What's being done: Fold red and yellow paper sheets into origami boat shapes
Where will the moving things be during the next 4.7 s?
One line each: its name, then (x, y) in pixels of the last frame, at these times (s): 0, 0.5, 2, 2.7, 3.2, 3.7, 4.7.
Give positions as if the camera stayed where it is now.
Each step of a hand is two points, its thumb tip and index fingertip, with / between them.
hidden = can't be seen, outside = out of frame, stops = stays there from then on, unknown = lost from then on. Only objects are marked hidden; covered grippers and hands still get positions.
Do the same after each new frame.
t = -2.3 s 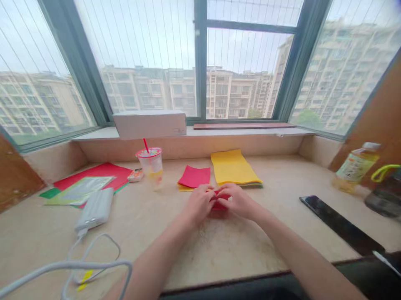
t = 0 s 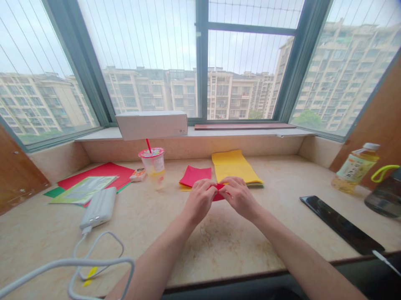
red origami boat: (219, 193) (218, 192) (219, 198) (218, 200) (218, 201) (219, 203) (274, 172)
left hand: (217, 193)/(219, 193) (217, 192)/(218, 195) (219, 198)/(217, 202) (219, 197)/(215, 202) (217, 198)/(214, 204) (218, 200)/(215, 205) (198, 182)/(200, 185)
right hand: (221, 192)/(220, 195) (222, 191)/(221, 194) (221, 197)/(220, 201) (220, 198)/(220, 201) (220, 199)/(223, 202) (219, 201)/(224, 204) (278, 174)/(278, 175)

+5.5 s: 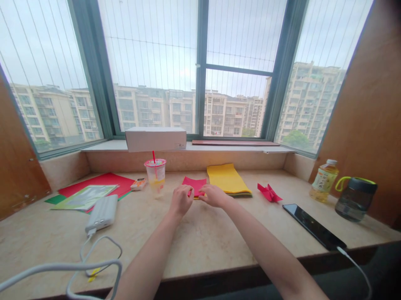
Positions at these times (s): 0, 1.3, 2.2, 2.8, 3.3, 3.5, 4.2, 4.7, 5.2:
creased red square paper sheet: (195, 185) (192, 180) (214, 192) (219, 188) (213, 187) (207, 182) (212, 178) (208, 183) (208, 180)
left hand: (193, 190)/(194, 193) (191, 184)/(194, 188) (205, 189)/(204, 188) (200, 182)/(210, 186) (204, 191)/(203, 188) (201, 190)/(199, 186) (206, 199)/(201, 182) (206, 195)/(207, 198) (204, 195)/(202, 197)
right hand: (200, 197)/(200, 195) (196, 195)/(193, 196) (221, 185)/(218, 184) (226, 184)/(224, 183) (227, 186)/(225, 183) (224, 193)/(217, 189) (224, 188)/(222, 193) (221, 191)/(221, 191) (221, 190)/(225, 181)

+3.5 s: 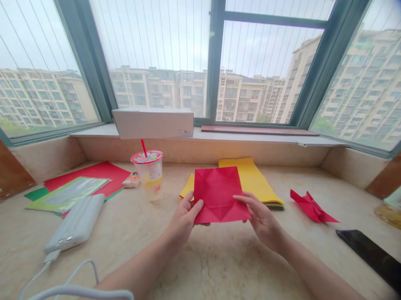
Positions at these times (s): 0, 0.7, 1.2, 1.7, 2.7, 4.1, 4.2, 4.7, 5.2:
creased red square paper sheet: (220, 196) (228, 190) (223, 200) (223, 197) (223, 198) (224, 218) (226, 217) (229, 222) (225, 214)
left hand: (209, 202)/(207, 192) (217, 222)/(210, 189) (218, 215)/(218, 217) (214, 212)/(211, 213) (210, 203)/(197, 187) (216, 211)/(210, 217) (217, 212)/(211, 215) (231, 243)/(227, 212) (220, 225)/(224, 215)
right hand: (244, 209)/(234, 199) (246, 202)/(241, 207) (240, 206)/(239, 204) (242, 205)/(247, 189) (241, 203)/(248, 186) (236, 212)/(233, 194) (238, 207)/(238, 189) (237, 210)/(235, 197) (239, 205)/(234, 197)

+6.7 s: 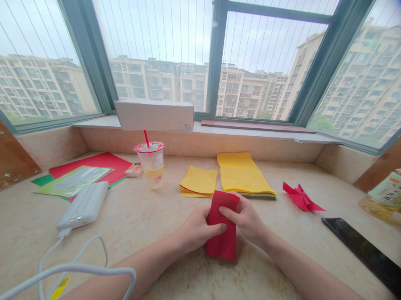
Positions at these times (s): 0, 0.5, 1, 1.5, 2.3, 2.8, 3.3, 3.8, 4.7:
creased red square paper sheet: (223, 226) (221, 223) (225, 227) (220, 204) (221, 212) (212, 208) (216, 209) (218, 209) (219, 204)
left hand: (231, 229)/(229, 224) (228, 218)/(228, 209) (227, 215)/(229, 221) (216, 203)/(216, 203) (224, 215)/(222, 221) (215, 199)/(219, 209) (222, 205)/(221, 206) (224, 205)/(221, 206) (225, 209)/(221, 206)
right hand: (221, 209)/(220, 201) (224, 211)/(214, 209) (223, 214)/(223, 199) (223, 211)/(223, 202) (227, 201)/(224, 197) (219, 216)/(211, 197) (224, 207)/(218, 205) (224, 206)/(220, 203) (232, 195)/(227, 187)

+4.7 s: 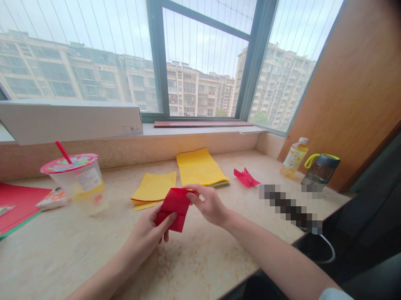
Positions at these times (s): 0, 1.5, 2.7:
left hand: (180, 213)/(178, 211) (181, 216)/(179, 216) (170, 215)/(174, 217)
right hand: (187, 196)/(182, 190) (187, 198)/(183, 196) (184, 209)/(182, 206)

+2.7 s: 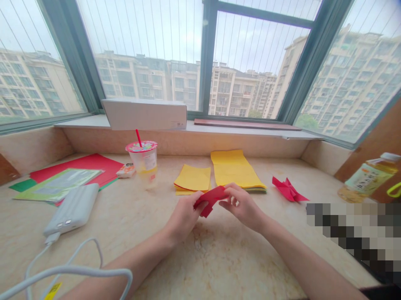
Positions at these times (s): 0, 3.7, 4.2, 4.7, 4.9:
creased red square paper sheet: (211, 200) (213, 198) (214, 198) (205, 190) (200, 187)
left hand: (208, 203)/(210, 207) (210, 201)/(210, 201) (211, 200)/(211, 201) (208, 193)/(206, 192) (203, 190)/(201, 188)

